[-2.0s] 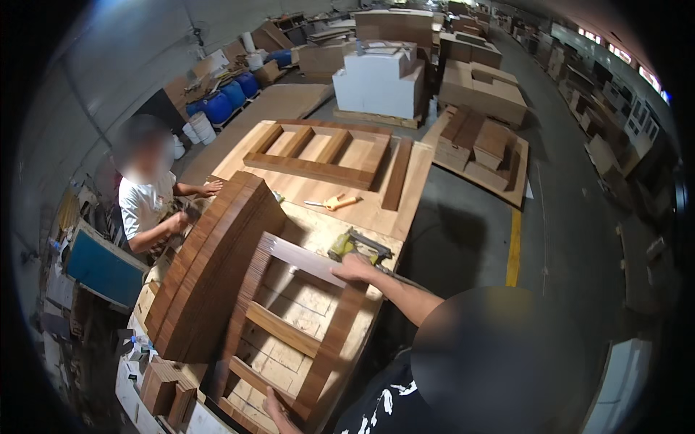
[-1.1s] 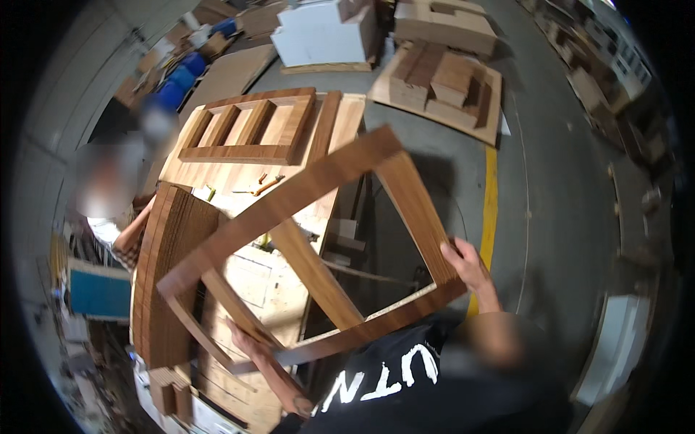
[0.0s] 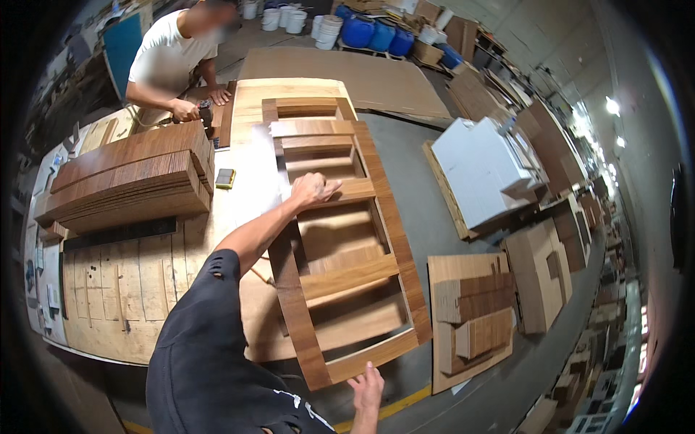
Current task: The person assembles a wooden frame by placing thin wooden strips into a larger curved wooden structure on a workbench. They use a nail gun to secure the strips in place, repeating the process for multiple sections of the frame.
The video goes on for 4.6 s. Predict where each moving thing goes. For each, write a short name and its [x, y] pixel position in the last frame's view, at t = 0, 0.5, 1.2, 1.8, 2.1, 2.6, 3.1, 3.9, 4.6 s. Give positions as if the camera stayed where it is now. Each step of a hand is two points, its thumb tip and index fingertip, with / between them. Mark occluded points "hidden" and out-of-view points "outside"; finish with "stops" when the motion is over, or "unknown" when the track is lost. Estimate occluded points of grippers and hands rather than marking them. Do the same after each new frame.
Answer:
assembled ladder-like wooden frame: [339, 241] [326, 180] [316, 180] [325, 187] [288, 193] stops
yellow pneumatic nail gun: [198, 320] [198, 320] [198, 320] [198, 320] [198, 320] [201, 310] [200, 303] hidden hidden
long brown wooden plank: hidden hidden hidden hidden hidden hidden [111, 167] [115, 168] [97, 257]
left hand: [339, 184]/[320, 194] [311, 181]/[288, 159] [306, 256]/[278, 248] [304, 269]/[296, 263] [249, 378]/[245, 371] outside [181, 431]/[183, 430] [130, 402]/[134, 402] outside/[176, 433]
right hand: [370, 364]/[363, 361] [381, 290]/[397, 288] [388, 238]/[402, 234] [388, 229]/[402, 227] [326, 269]/[337, 261] [229, 305]/[219, 279] [235, 309]/[229, 284] [134, 170]/[127, 154] [109, 268]/[107, 245]

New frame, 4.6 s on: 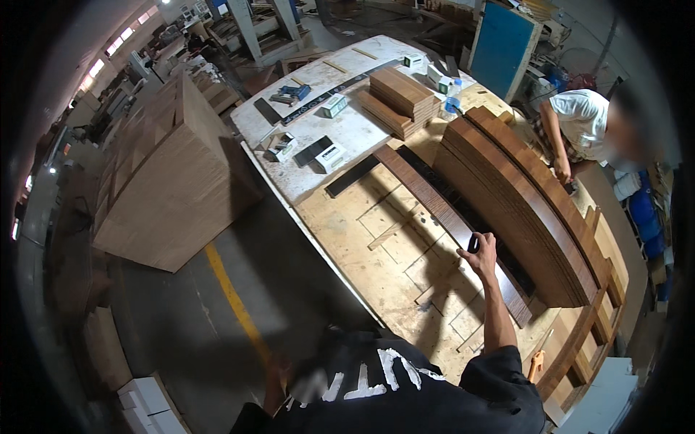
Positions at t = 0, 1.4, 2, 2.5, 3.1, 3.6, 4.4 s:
short wooden strip: hidden hidden hidden [382, 112] [382, 112] [381, 116] [372, 200]
short wooden strip: hidden hidden hidden hidden hidden [382, 123] [381, 218]
short wooden strip: hidden hidden hidden hidden hidden [380, 125] [385, 227]
short wooden strip: hidden hidden hidden hidden hidden [379, 127] [387, 230]
left hand: [280, 351]/[284, 352] [291, 356]/[293, 353] [303, 266]/[301, 277] [376, 150]/[368, 132] [412, 147]/[389, 132] [394, 128]/[385, 141] [355, 239]/[363, 215]
right hand: [460, 251]/[475, 234] [448, 232]/[455, 221] [413, 302]/[416, 303] [411, 299]/[424, 301] [383, 328]/[395, 335] [375, 326]/[382, 331] [386, 226]/[383, 227]

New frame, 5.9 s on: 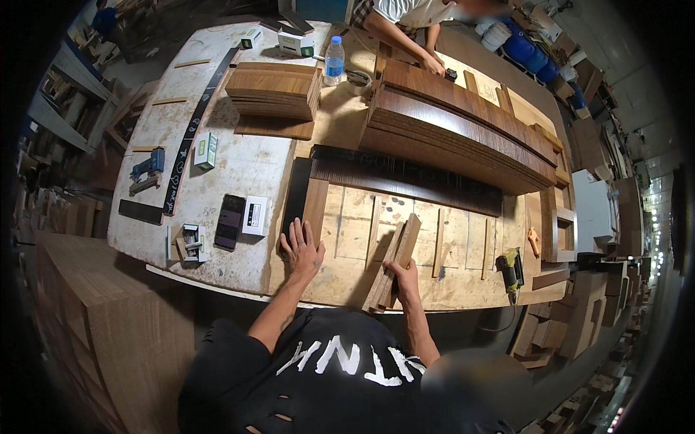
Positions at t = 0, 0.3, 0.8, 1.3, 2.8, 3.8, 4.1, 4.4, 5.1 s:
short wooden strip: [387, 265] [394, 248] [386, 237] stops
short wooden strip: [394, 263] [399, 245] [411, 235] [449, 247] [444, 242] stops
short wooden strip: [401, 260] [404, 241] [418, 229] [452, 240] [483, 251] [483, 245] [489, 244] [479, 246] [481, 250]
left hand: [321, 244]/[304, 222] [322, 239]/[311, 216] [322, 238]/[312, 216] [317, 237]/[308, 214] [329, 313]/[314, 305] [368, 294]/[358, 285] [468, 261]/[463, 247] [486, 240]/[474, 223] [481, 247]/[472, 225]
right hand: [388, 262]/[395, 256] [389, 250]/[412, 233] [400, 236]/[427, 228] [440, 246]/[457, 241] [477, 261]/[491, 261] [477, 258]/[489, 255] [484, 270]/[487, 262] [503, 258]/[500, 252] [490, 236]/[487, 221]

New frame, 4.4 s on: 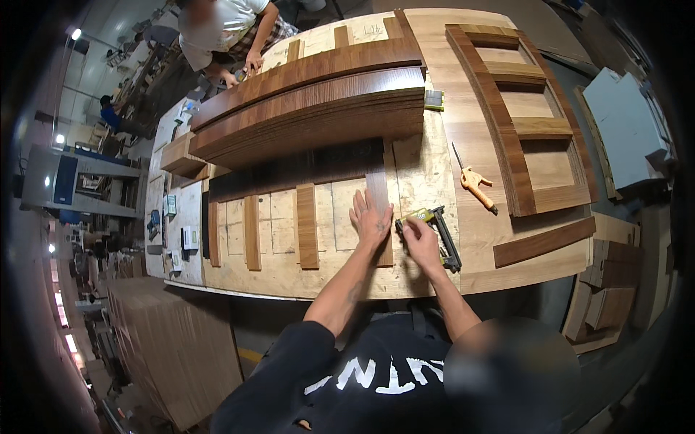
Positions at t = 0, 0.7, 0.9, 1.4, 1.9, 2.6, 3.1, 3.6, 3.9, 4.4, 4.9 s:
yellow pneumatic nail gun: [432, 235] [432, 235] [432, 235] [432, 235] [432, 235] [431, 161] [408, 175] [408, 172] [405, 173] stops
short wooden strip: [380, 217] [382, 219] [383, 217] [386, 213] [387, 216] [385, 206] [390, 205] stops
left hand: [389, 207]/[365, 190] [391, 217]/[364, 194] [394, 216]/[366, 194] [398, 217]/[370, 194] [400, 211]/[371, 194] [402, 210]/[371, 190] [406, 217]/[375, 192] [406, 214]/[375, 192] [407, 216]/[375, 191] [410, 218]/[376, 192] [405, 213]/[374, 191]
right hand: [404, 227]/[407, 218] [388, 200]/[395, 180] [392, 199]/[396, 181] [395, 194]/[400, 175] [420, 251]/[434, 221] [424, 177]/[435, 177] [409, 188]/[412, 183] [409, 186]/[412, 180] [408, 184]/[407, 178] stops

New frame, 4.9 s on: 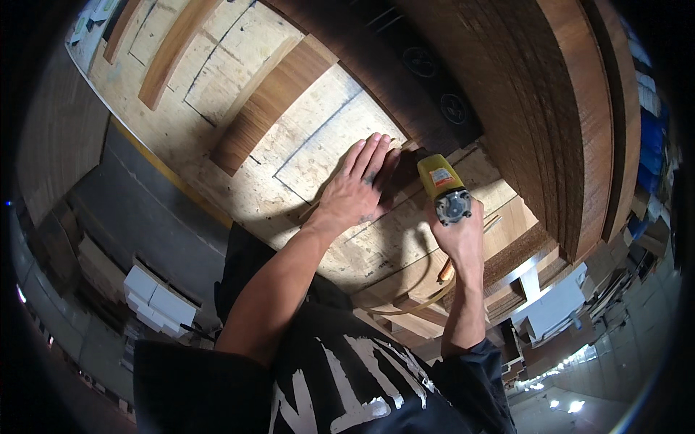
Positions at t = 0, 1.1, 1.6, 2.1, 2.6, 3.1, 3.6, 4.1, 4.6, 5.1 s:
yellow pneumatic nail gun: [443, 190] [419, 202] [364, 105] [367, 109] [359, 87] [349, 71] [344, 91] [345, 86] [264, 57] outside
short wooden strip: [175, 50] [175, 50] [175, 50] [175, 50] [175, 50] [175, 50] [175, 50] [186, 28] [194, 28] [204, 36]
short wooden strip: [270, 104] [283, 99] [282, 100] [284, 102] [285, 103] [285, 103] [273, 100] [245, 126] stops
short wooden strip: [392, 184] [336, 197] stops
left hand: [391, 202]/[394, 147] [313, 115]/[294, 59] [302, 113]/[302, 69] [302, 115]/[302, 69] [308, 114]/[307, 72] [307, 112]/[306, 68] [304, 104]/[307, 53] [214, 42]/[192, 12] [218, 57]/[214, 18] [217, 71]/[213, 25]
right hand: [430, 207]/[438, 190] [402, 221]/[427, 214] [347, 144]/[370, 119] [348, 149]/[379, 120] [350, 127]/[376, 100] [337, 101]/[360, 95] [338, 107]/[353, 104] [336, 96]/[351, 95] [260, 83]/[286, 77] [239, 20]/[268, 16]

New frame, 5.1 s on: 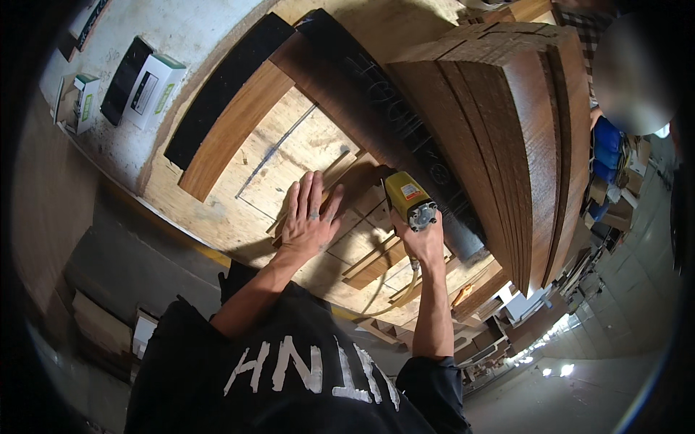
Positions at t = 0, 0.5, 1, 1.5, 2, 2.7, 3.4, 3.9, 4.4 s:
yellow pneumatic nail gun: [408, 201] [409, 200] [406, 189] [383, 202] [385, 181] [347, 169] [327, 125] [319, 104] [313, 100]
short wooden strip: [233, 129] [233, 129] [233, 129] [233, 129] [233, 129] [248, 122] [258, 127] stops
short wooden strip: [337, 197] [340, 195] [337, 198] [338, 200] [312, 219] stops
left hand: [338, 218]/[341, 185] [341, 216]/[342, 183] [339, 212]/[343, 183] [342, 207]/[343, 176] [277, 146]/[264, 110] [256, 158]/[241, 108] [254, 166]/[242, 119] [253, 159]/[246, 120] [254, 157]/[244, 115]
right hand: [392, 214]/[400, 201] [394, 214]/[405, 203] [388, 204]/[397, 193] [376, 220]/[381, 209] [373, 194]/[378, 190] [328, 186]/[347, 172] [301, 141]/[326, 134] [290, 128]/[316, 121] [295, 121]/[313, 111]

